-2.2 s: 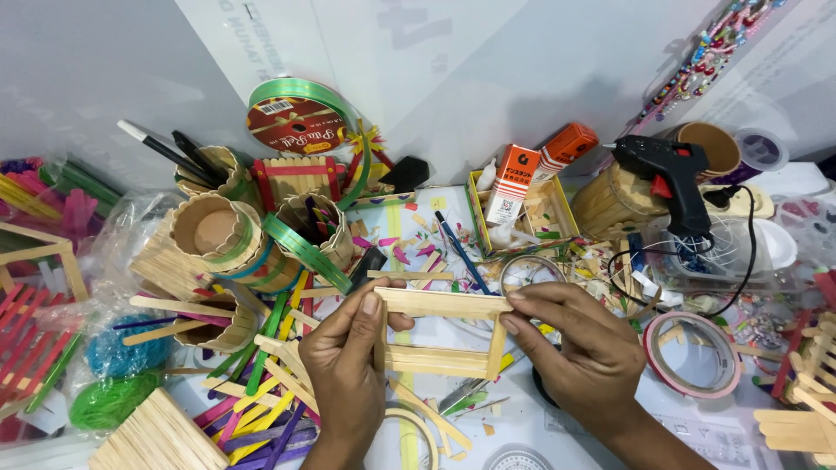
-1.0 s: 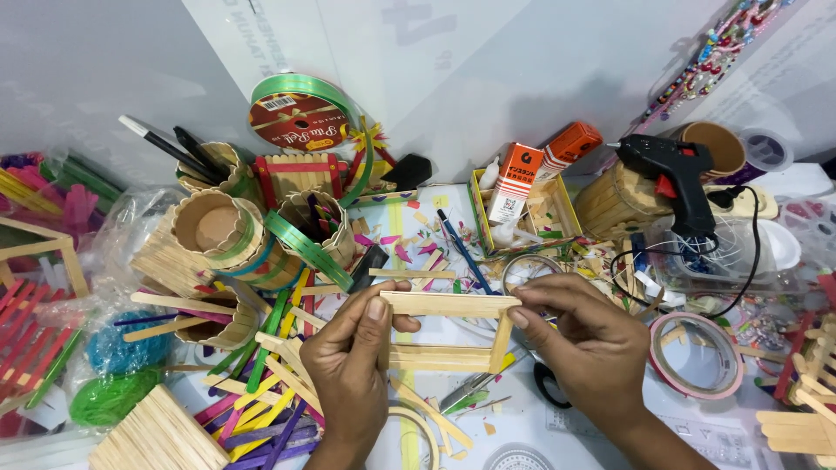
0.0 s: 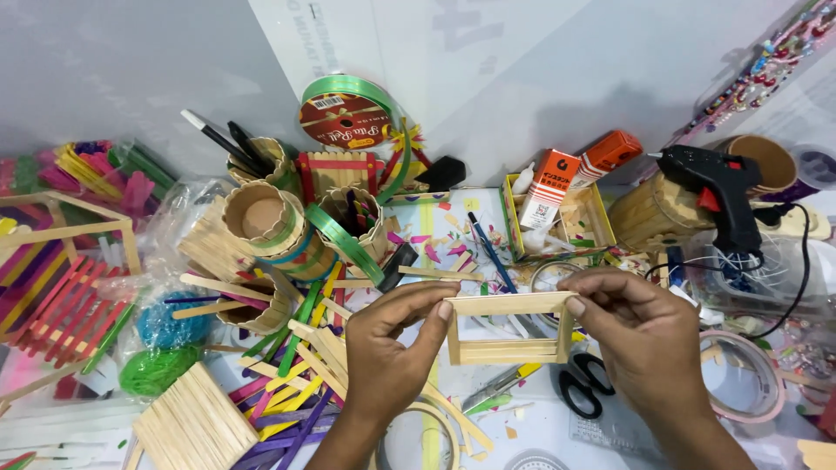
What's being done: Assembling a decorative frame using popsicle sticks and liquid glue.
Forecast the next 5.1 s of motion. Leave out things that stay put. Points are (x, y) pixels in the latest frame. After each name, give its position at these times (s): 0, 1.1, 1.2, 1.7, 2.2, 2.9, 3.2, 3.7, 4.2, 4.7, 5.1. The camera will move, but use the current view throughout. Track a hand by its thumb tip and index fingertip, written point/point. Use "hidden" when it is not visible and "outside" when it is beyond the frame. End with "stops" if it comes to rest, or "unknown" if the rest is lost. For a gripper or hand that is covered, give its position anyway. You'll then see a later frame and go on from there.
rectangular popsicle stick frame with pink stripes: (509, 329) (502, 350) (497, 348) (484, 340) (479, 335) (470, 339) (467, 337) (461, 334) (455, 328) (450, 322) (451, 323)
small white glue bottle with long nozzle: (536, 240) (536, 240) (536, 240) (536, 240) (536, 240) (536, 240) (536, 240) (549, 223) (557, 279) (558, 287) (561, 285)
left hand: (447, 304)/(455, 293) (440, 311)/(449, 316) (436, 311)/(440, 314) (423, 303)/(428, 307) (427, 306)/(432, 310) (414, 303)/(419, 310) (408, 303)/(416, 308) (405, 297)/(407, 309) (395, 302)/(408, 307) stops
right hand: (569, 305)/(573, 286) (549, 292)/(538, 288) (554, 285)/(537, 280) (535, 303)/(528, 279) (527, 310)/(517, 288) (564, 274)/(565, 248) (544, 257)/(558, 234) (536, 229)/(548, 241) (560, 296)/(547, 267) (566, 300)/(562, 274) (570, 296)/(565, 275)

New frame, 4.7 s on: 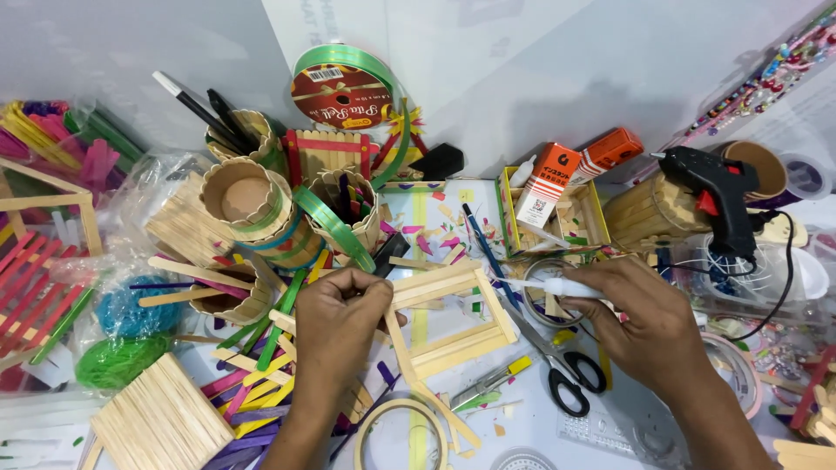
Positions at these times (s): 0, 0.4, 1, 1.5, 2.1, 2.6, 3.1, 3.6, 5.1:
rectangular popsicle stick frame with pink stripes: (448, 320) (449, 320) (450, 321) (450, 320) (471, 331) (496, 349) (500, 348) stops
small white glue bottle with long nozzle: (562, 287) (564, 286) (565, 285) (566, 285) (623, 268) (596, 288) (600, 289) (602, 288) (612, 279)
left hand: (385, 293)/(399, 296) (386, 293)/(400, 298) (386, 295)/(400, 297) (386, 294)/(400, 298) (412, 294)/(416, 309) (448, 319)/(446, 321) (452, 316)/(450, 321) (450, 316)/(449, 321) (448, 314)/(445, 315)
right hand: (567, 301)/(566, 274) (570, 296)/(567, 275) (571, 294)/(570, 275) (578, 291)/(571, 275) (590, 283)/(591, 275) (546, 297)/(553, 297) (549, 297)/(554, 295) (551, 296)/(554, 294) (576, 276)/(557, 286)

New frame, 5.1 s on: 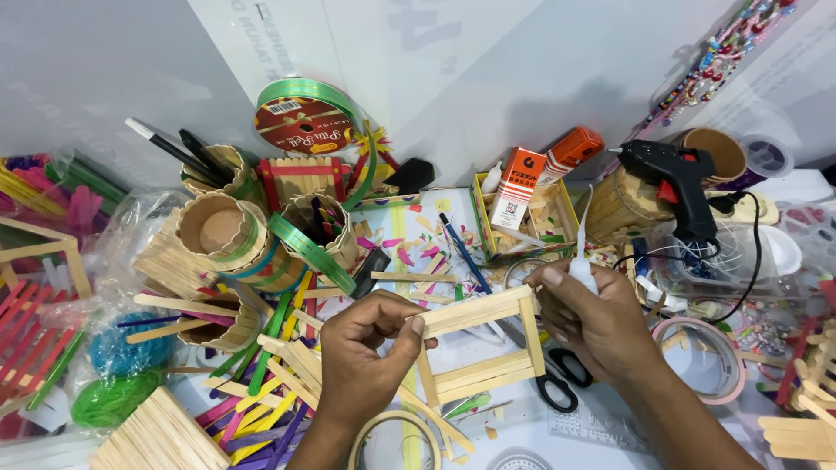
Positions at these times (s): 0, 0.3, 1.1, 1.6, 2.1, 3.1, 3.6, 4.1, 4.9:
rectangular popsicle stick frame with pink stripes: (481, 345) (479, 348) (474, 328) (486, 325) (486, 306) (442, 365) (452, 397) (443, 339) (456, 285)
small white glue bottle with long nozzle: (581, 273) (572, 280) (558, 290) (569, 282) (574, 279) (555, 298) (522, 330) (536, 299) (555, 304)
left hand: (424, 322)/(422, 322) (426, 321)/(424, 325) (411, 306)/(415, 311) (398, 303)/(421, 286) (461, 392)/(420, 259) (444, 318)/(442, 313) (485, 364)/(475, 352) (379, 285)/(397, 248) (474, 333)/(454, 296)
right hand: (548, 273)/(532, 285) (524, 296)/(533, 293) (518, 303)/(528, 310) (532, 290)/(542, 302) (538, 283)/(537, 287) (510, 317)/(507, 300) (484, 358)/(480, 351) (495, 316)/(495, 320) (516, 298)/(511, 292)

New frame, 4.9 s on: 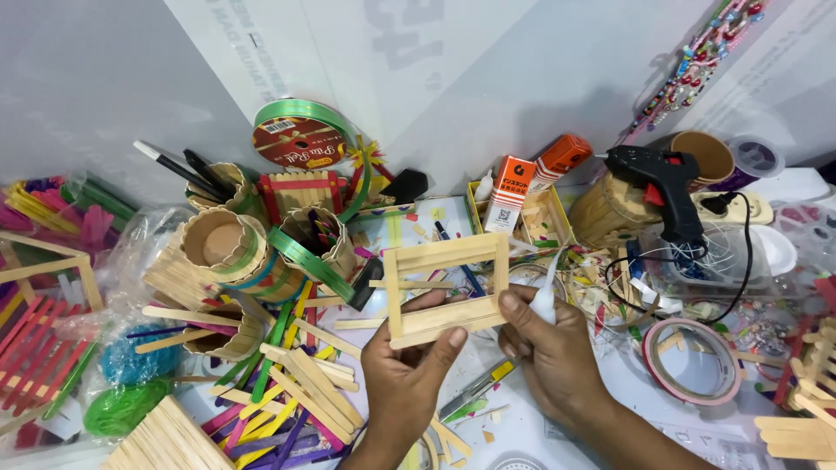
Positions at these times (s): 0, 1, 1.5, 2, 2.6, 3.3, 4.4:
rectangular popsicle stick frame with pink stripes: (447, 289) (398, 278) (402, 280) (405, 280) (403, 280) (405, 281) (394, 269)
small white glue bottle with long nozzle: (543, 304) (539, 292) (540, 291) (537, 290) (542, 289) (541, 291) (563, 274)
left hand: (463, 333)/(445, 298) (407, 309)/(394, 283) (412, 310)/(400, 285) (413, 310)/(403, 287) (411, 309)/(404, 287) (413, 310)/(405, 285) (403, 305)/(397, 281)
right hand: (505, 299)/(501, 294) (546, 306)/(536, 278) (546, 303)/(540, 275) (546, 302)/(538, 275) (554, 299)/(545, 276) (549, 304)/(542, 279) (540, 298)/(526, 270)

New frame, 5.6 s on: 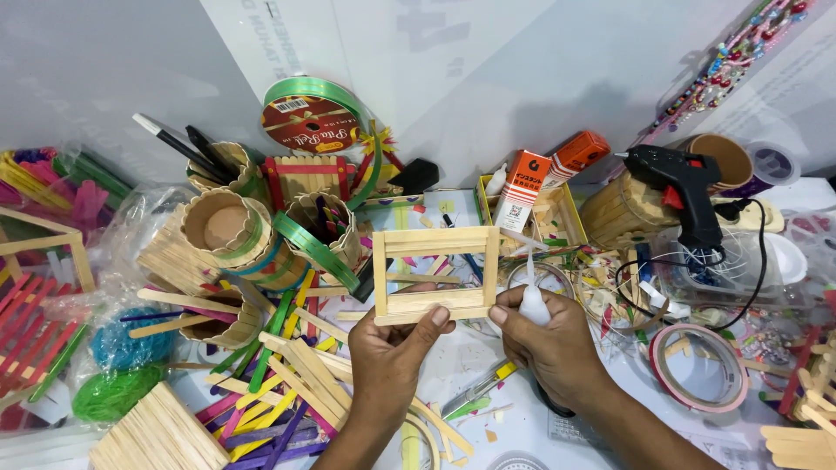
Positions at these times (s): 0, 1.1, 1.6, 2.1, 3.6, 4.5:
rectangular popsicle stick frame with pink stripes: (435, 274) (430, 272) (443, 272) (448, 282) (401, 284) (400, 277)
small white glue bottle with long nozzle: (533, 304) (535, 307) (538, 304) (553, 298) (509, 231) (506, 242)
left hand: (443, 312)/(436, 289) (437, 308)/(431, 287) (438, 311)/(435, 299) (386, 289)/(391, 260) (379, 280)/(418, 282) (394, 289)/(402, 291)
right hand: (494, 311)/(498, 311) (499, 311)/(498, 309) (498, 309)/(503, 308) (511, 314)/(517, 309) (491, 243)/(519, 256) (519, 269)/(514, 250)

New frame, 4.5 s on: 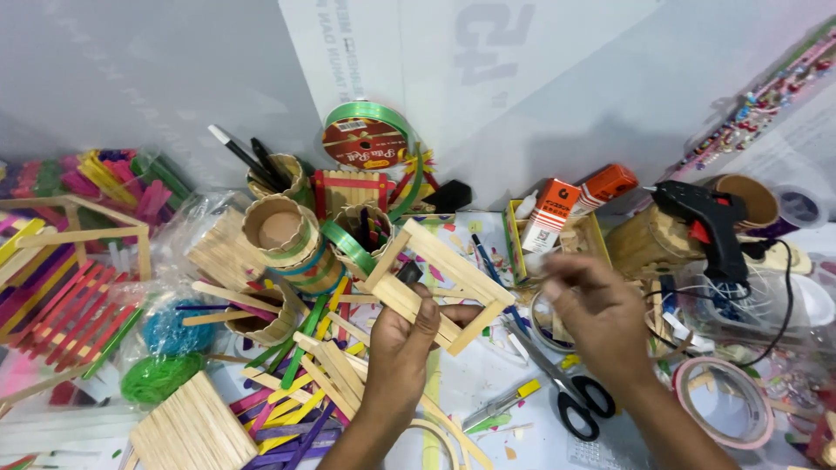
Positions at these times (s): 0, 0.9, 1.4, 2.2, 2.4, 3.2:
rectangular popsicle stick frame with pink stripes: (438, 287) (471, 343) (492, 287) (359, 254) (352, 256) (367, 263)
black-handled scissors: (559, 379) (559, 379) (559, 379) (559, 379) (522, 371) (534, 380)
left hand: (432, 297)/(437, 301) (449, 307)/(480, 315) (415, 301)/(422, 340) (383, 292)/(386, 271) (377, 294)/(379, 273) (391, 298)/(395, 281)
right hand: (549, 288)/(544, 270) (506, 332)/(489, 322) (560, 301)/(522, 306) (528, 369)/(518, 347) (569, 406)/(561, 374) (586, 409)/(568, 373)

